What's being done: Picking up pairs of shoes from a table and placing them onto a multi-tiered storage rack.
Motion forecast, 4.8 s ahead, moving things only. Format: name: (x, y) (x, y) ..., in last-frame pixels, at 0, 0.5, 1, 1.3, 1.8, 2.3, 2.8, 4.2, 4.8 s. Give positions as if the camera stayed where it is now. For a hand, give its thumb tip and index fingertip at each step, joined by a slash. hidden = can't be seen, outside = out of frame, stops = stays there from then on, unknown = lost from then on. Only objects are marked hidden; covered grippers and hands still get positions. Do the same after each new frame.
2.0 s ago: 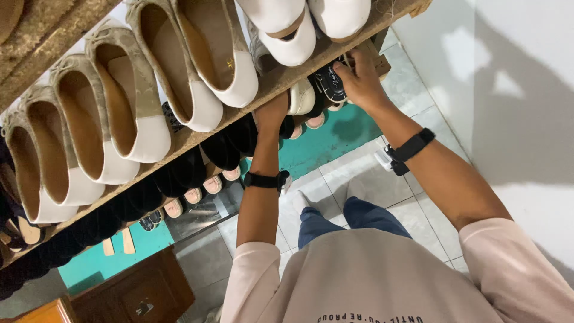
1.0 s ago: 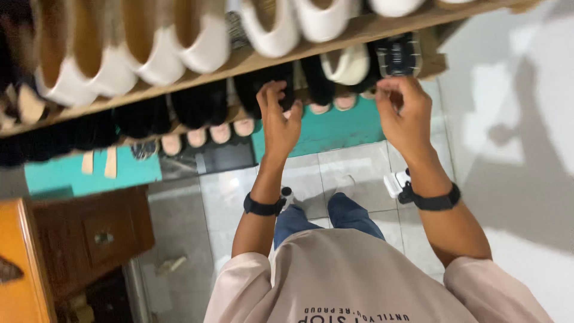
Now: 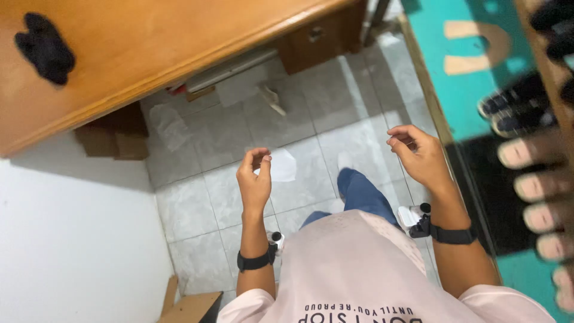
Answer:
maroon patterned flat: hidden outside outside outside outside outside outside outside (283, 9)
maroon patterned flat: hidden outside outside outside outside outside outside (219, 3) (311, 48)
left hand: (267, 156)/(267, 150) (188, 60)/(188, 57) (139, 32)/(140, 30) (111, 3)/(114, 2) outside (163, 6)/(153, 9) (171, 19)/(156, 10) (192, 21)/(184, 15) (263, 36)/(268, 24)
right hand: (393, 141)/(391, 132) outside outside outside outside (189, 1)/outside (193, 4)/outside (212, 16)/(221, 3) (279, 53)/(299, 50)

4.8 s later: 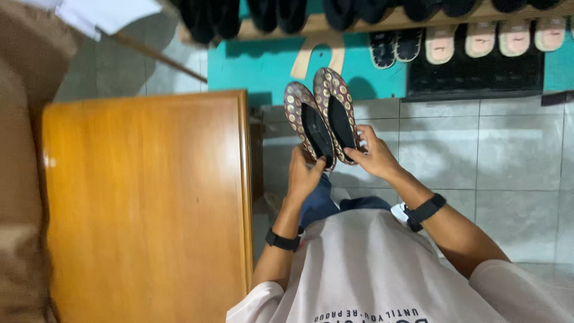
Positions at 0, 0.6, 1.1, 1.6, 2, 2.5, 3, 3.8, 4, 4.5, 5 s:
maroon patterned flat: (309, 124) (364, 61) (367, 53) (369, 44) (371, 38) (371, 38) (371, 38) (371, 38) hidden hidden hidden
maroon patterned flat: (337, 114) (382, 82) (386, 70) (386, 71) (394, 54) (400, 36) (400, 36) (400, 36) hidden hidden hidden
left hand: (321, 159)/(307, 147) (363, 77)/(352, 63) (373, 30)/(368, 25) (380, 37)/(371, 33) (363, 60)/(356, 42) (279, 170)/(278, 163) (233, 236)/(232, 229) outside outside outside outside
right hand: (345, 151)/(354, 128) (394, 76)/(403, 64) (407, 43)/(412, 35) (404, 47)/(409, 45) (398, 47)/(404, 31) (342, 115)/(338, 109) (288, 162)/(284, 160) (167, 267)/(162, 264) (141, 304)/(138, 302) outside outside

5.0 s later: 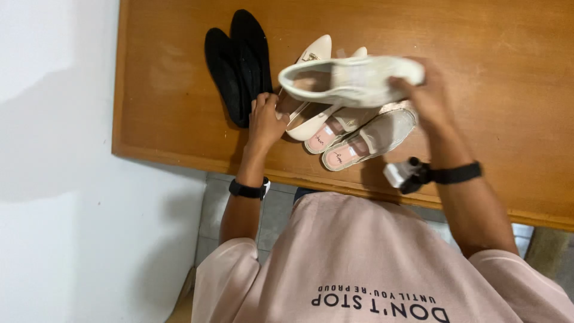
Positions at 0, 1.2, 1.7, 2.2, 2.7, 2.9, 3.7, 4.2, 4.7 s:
cream pointed flat with pink insole: (302, 72) (385, 58) (516, 112) (520, 123) (530, 129) (524, 131) outside outside outside
cream pointed flat with grey insole: (318, 112) (425, 81) (544, 133) outside (562, 149) (564, 153) outside outside outside
white lace-up sneaker: (352, 82) (468, 69) stops
left hand: (287, 116)/(279, 100) (375, 108)/(368, 100) (507, 155)/(501, 145) (513, 151)/(507, 120) (510, 165)/(516, 132) (505, 165)/(510, 137) outside outside outside
right hand: (397, 79)/(407, 63) (521, 91)/(541, 72) (561, 154)/(554, 152) (567, 161)/outside (536, 182)/(552, 163) (537, 188)/(555, 168) outside outside outside

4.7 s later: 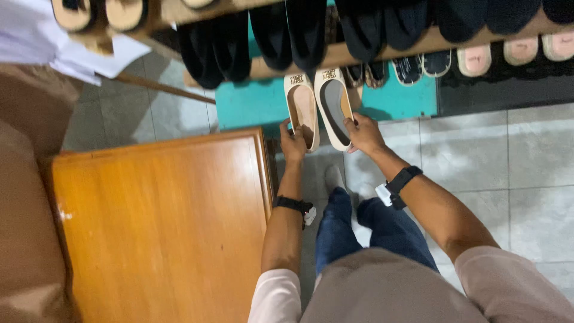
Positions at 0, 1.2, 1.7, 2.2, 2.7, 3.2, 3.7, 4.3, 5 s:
cream pointed flat with pink insole: (301, 108) (294, 91) (294, 86) (284, 90) stops
cream pointed flat with grey insole: (334, 106) (313, 90) (310, 84) stops
left hand: (298, 126)/(289, 118) (281, 87)/(280, 85) (290, 83)/(283, 80) (300, 104)/(274, 101) (292, 252)/(289, 240) outside outside outside outside
right hand: (344, 120)/(344, 121) (323, 78)/(324, 72) (314, 76)/(321, 74) (320, 104)/(324, 84) (316, 182)/(309, 178) outside outside outside outside

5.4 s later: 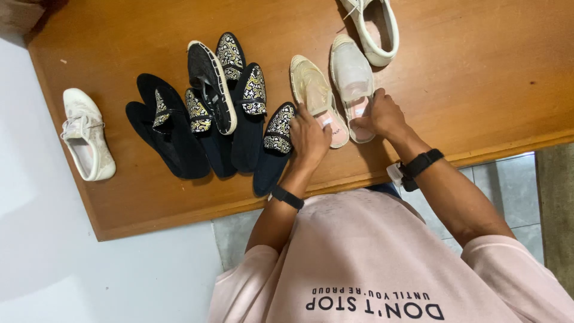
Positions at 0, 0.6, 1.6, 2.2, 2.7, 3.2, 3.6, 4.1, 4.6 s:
beige mesh mule: (317, 99) (324, 104) (397, 91) outside outside outside outside outside outside
white mesh mule: (353, 88) (358, 91) (451, 84) outside outside outside outside outside outside
left hand: (328, 127)/(300, 105) (335, 128)/(319, 113) (392, 150)/(377, 99) outside outside outside outside outside outside
right hand: (354, 123)/(376, 97) (361, 121)/(378, 102) (431, 143)/(449, 101) outside outside outside outside outside outside

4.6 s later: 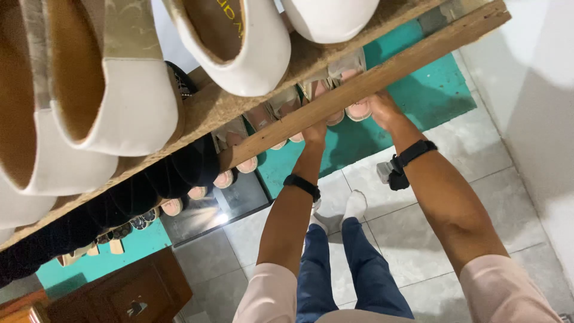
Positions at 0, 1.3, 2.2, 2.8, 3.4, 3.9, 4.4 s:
beige mesh mule: (323, 99) (287, 108) hidden hidden hidden hidden hidden
white mesh mule: (352, 85) (311, 101) hidden hidden hidden hidden hidden
left hand: (321, 106)/(313, 100) (231, 283)/(230, 274) outside outside outside outside outside
right hand: (360, 90)/(355, 79) (294, 239)/(304, 215) outside outside outside outside outside

